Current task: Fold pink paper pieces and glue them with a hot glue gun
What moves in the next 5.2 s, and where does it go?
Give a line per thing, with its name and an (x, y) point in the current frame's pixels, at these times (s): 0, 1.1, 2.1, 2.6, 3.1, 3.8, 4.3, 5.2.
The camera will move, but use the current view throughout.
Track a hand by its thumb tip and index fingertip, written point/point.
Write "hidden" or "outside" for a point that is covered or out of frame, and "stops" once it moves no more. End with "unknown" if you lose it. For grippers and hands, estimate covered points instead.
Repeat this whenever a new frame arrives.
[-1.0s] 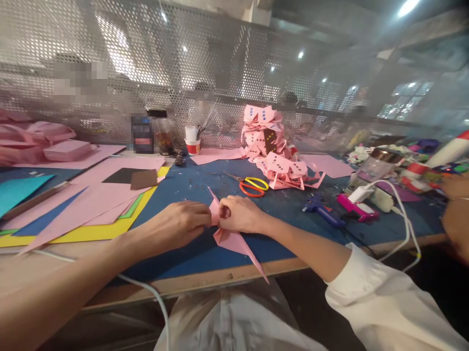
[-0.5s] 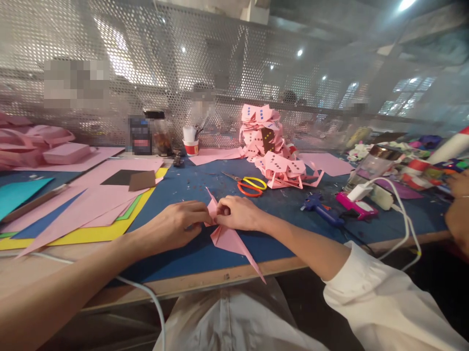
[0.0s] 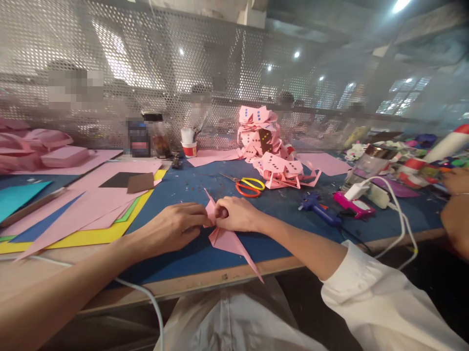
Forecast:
pink folded paper glasses frame: (221, 233) (221, 229) (222, 229) (220, 230) (220, 229) (223, 201) (218, 201) (215, 197)
left hand: (198, 224)/(210, 230) (195, 223)/(207, 229) (204, 214)/(219, 209) (203, 214)/(216, 211) (204, 212)/(212, 210) (194, 195)/(197, 194) (189, 197)/(195, 195) (186, 193)/(191, 192)
right hand: (216, 221)/(219, 218) (219, 215)/(219, 211) (222, 211)/(221, 210) (217, 220)/(221, 215) (216, 217)/(222, 216) (237, 171)/(233, 186) (227, 190)/(222, 188) (224, 187)/(220, 189)

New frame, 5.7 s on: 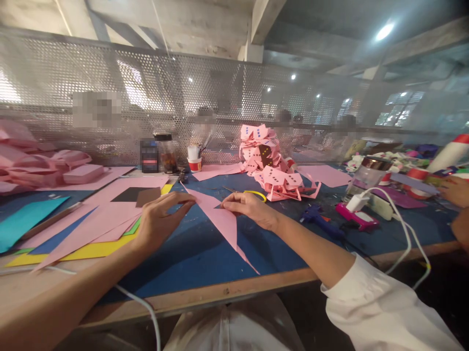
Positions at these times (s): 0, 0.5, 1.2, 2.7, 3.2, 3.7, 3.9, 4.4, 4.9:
pink folded paper glasses frame: (216, 214) (205, 217) (205, 216) (218, 209) (220, 196) (221, 198) (218, 197) (216, 190) (214, 190)
left hand: (192, 203)/(196, 201) (197, 199)/(196, 196) (202, 205)/(203, 195) (216, 207)/(217, 209) (207, 194)/(209, 192) (217, 203)/(221, 208) (217, 204)/(217, 206) (218, 207)/(215, 207) (218, 208)/(215, 206)
right hand: (224, 205)/(221, 207) (225, 202)/(224, 208) (225, 202)/(225, 208) (241, 181)/(241, 190) (244, 178)/(243, 182) (228, 208)/(222, 205) (225, 213)/(221, 208) stops

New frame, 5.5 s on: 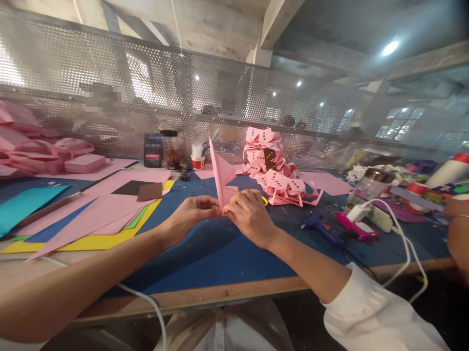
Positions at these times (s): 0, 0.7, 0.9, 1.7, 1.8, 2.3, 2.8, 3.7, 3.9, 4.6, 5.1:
pink folded paper glasses frame: (223, 185) (226, 183) (225, 184) (214, 179) (214, 180) (218, 184) (218, 185) (218, 185) (218, 187) (217, 189) (218, 192)
left hand: (223, 211)/(222, 209) (227, 214)/(226, 209) (227, 211)/(225, 210) (218, 200)/(218, 202) (219, 202)/(218, 204) (222, 206)/(222, 209) (220, 203)/(219, 206) (219, 203)/(217, 209) (218, 202)/(216, 206) (215, 197)/(216, 201) (218, 199)/(215, 206)
right hand: (226, 213)/(226, 211) (227, 210)/(228, 211) (226, 210)/(229, 209) (225, 206)/(229, 202) (221, 210)/(224, 208) (220, 211)/(222, 217) (221, 211)/(220, 217) (220, 212)/(219, 220) (220, 212)/(219, 220) (220, 213)/(217, 224) (229, 202)/(225, 215)

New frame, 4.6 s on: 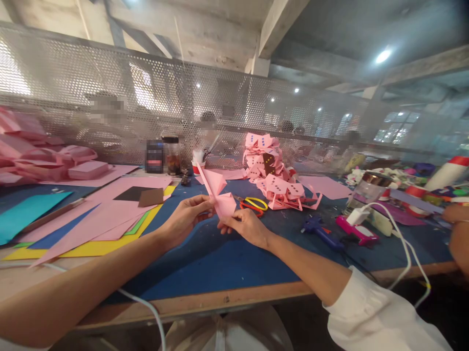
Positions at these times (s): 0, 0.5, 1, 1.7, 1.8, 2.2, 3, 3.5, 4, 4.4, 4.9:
pink folded paper glasses frame: (218, 194) (219, 197) (232, 228) (224, 238) (226, 237) (223, 237) (221, 237) stops
left hand: (216, 202)/(216, 206) (218, 204)/(216, 210) (229, 228)/(231, 229) (230, 213)/(228, 220) (232, 213)/(230, 218) (231, 210)/(228, 216) (229, 210)/(226, 216) (227, 210)/(224, 216) (229, 208)/(227, 214) stops
right hand: (221, 218)/(218, 229) (229, 207)/(225, 220) (239, 194)/(234, 197) (234, 200)/(226, 207) (237, 197)/(227, 205) (237, 198)/(227, 205) (231, 204)/(231, 207) (228, 208)/(229, 208) (232, 206)/(230, 208) (233, 210)/(226, 208) (236, 206)/(227, 207)

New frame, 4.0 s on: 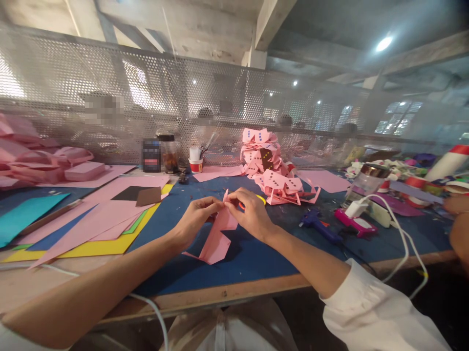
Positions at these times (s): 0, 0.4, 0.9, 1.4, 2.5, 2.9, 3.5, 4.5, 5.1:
pink folded paper glasses frame: (219, 232) (216, 233) (218, 231) (220, 230) (222, 232) (224, 232) (222, 227) (221, 225) (221, 222)
right hand: (228, 203)/(227, 204) (229, 206)/(222, 205) (233, 202)/(224, 204) (229, 200)/(229, 204) (229, 202)/(233, 209) (231, 201)/(238, 209) (233, 196)/(242, 210) (231, 198)/(234, 209) (234, 195)/(245, 208)

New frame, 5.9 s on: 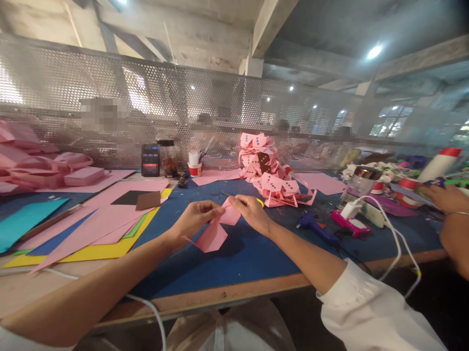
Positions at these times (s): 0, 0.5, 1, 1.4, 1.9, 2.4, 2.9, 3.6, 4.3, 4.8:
pink folded paper glasses frame: (219, 224) (220, 226) (229, 206) (232, 202) (230, 209) (229, 217) (226, 220) (226, 224) (223, 212) (222, 208)
left hand: (227, 210)/(219, 219) (227, 211)/(221, 219) (213, 205)/(222, 200) (209, 205)/(219, 203) (221, 214)/(226, 204) (224, 220)/(228, 218) (225, 220)/(223, 224) (226, 222)/(224, 226) (222, 213)/(221, 217) (220, 209)/(219, 214)
right hand: (231, 198)/(239, 211) (230, 200)/(234, 210) (245, 185)/(248, 197) (248, 183)/(254, 195) (243, 186)/(245, 196) (239, 191)/(241, 201) (237, 195)/(236, 205) (236, 196)/(246, 207) (237, 193)/(242, 208) (242, 187)/(238, 200)

